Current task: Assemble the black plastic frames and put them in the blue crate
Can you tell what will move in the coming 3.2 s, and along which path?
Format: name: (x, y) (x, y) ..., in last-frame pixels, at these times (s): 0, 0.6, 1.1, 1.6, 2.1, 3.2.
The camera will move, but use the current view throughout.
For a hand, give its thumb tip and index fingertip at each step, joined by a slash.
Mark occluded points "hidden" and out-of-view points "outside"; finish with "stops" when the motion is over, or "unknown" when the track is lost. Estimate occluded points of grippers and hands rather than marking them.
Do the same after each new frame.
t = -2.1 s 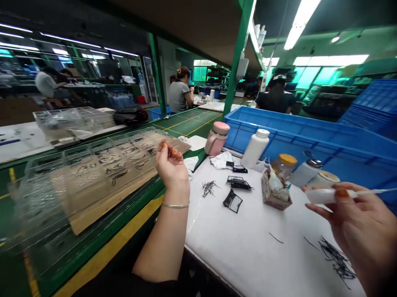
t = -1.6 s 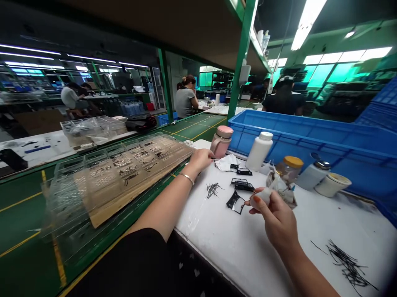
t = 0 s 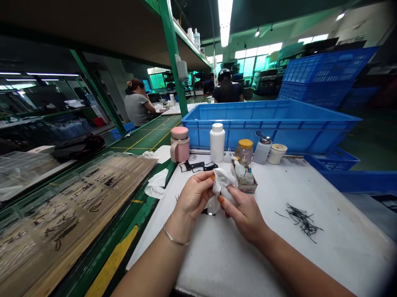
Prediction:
white wiping cloth: (219, 185) (207, 184) (214, 194) (213, 196) (207, 187) (211, 195)
left hand: (219, 178)/(221, 174) (198, 167)/(197, 165) (215, 177)/(216, 176) (216, 177)/(215, 177) (201, 169)/(200, 169) (212, 175)/(212, 174)

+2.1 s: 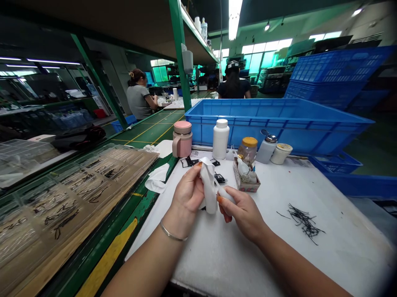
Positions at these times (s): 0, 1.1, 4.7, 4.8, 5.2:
small translucent glue bottle: (226, 195) (227, 191) (288, 168) (291, 170) (282, 179)
white wiping cloth: (209, 184) (214, 192) (200, 157) stops
left hand: (204, 165)/(203, 165) (216, 171)/(216, 170) (193, 188)/(197, 181) (200, 196)/(201, 191) (207, 198)/(208, 191)
right hand: (218, 196)/(223, 208) (221, 195)/(225, 204) (274, 166)/(273, 162) (277, 168)/(276, 164) (269, 179)/(271, 173)

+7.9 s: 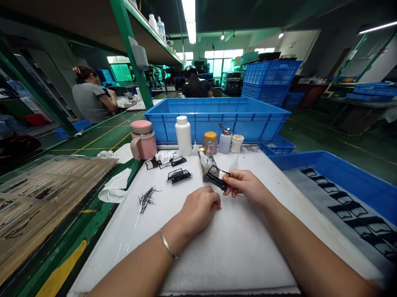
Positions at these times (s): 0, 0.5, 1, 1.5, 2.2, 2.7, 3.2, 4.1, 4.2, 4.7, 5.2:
black plastic frame: (216, 177) (218, 188) (216, 193) (216, 192) (216, 191) (214, 190) (219, 186) (210, 184) stops
left hand: (216, 206)/(220, 209) (214, 192)/(216, 190) (214, 195)/(217, 195) (214, 192)/(218, 194) (214, 191)/(214, 193) (215, 192)/(213, 190) (218, 190)/(213, 183) (213, 185)/(208, 178) stops
right hand: (221, 177)/(223, 184) (219, 185)/(214, 187) (216, 190)/(210, 192) (216, 190)/(210, 194) (216, 190)/(208, 190) (218, 194)/(212, 192) (221, 191)/(218, 189) (218, 189)/(211, 186) (218, 189)/(211, 186) (218, 188)/(210, 186) (215, 187)/(211, 190)

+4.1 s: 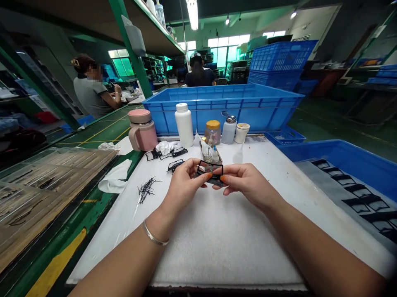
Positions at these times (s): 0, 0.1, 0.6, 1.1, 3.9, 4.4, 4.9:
left hand: (213, 173)/(209, 167) (213, 173)/(208, 167) (213, 173)/(208, 168) (213, 173)/(209, 168) (148, 159)/(151, 158) (152, 186)/(156, 185) (193, 163)/(192, 160)

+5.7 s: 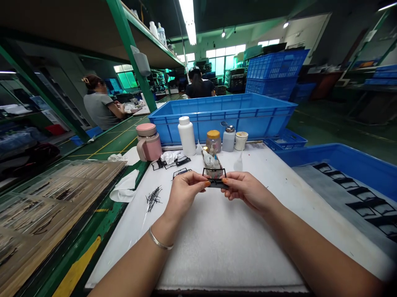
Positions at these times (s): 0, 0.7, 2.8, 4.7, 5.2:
right hand: (220, 178)/(219, 182) (219, 182)/(214, 183) (218, 185)/(217, 184) (221, 190)/(224, 186) (221, 182)/(221, 186)

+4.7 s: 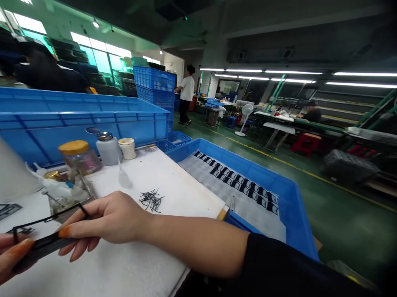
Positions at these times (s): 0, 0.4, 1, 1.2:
black plastic frame: (47, 237) (40, 239) (36, 241) (34, 243)
right hand: (38, 260)/(62, 239) (31, 245)/(56, 242) (30, 256)/(40, 247) (27, 255)/(41, 249)

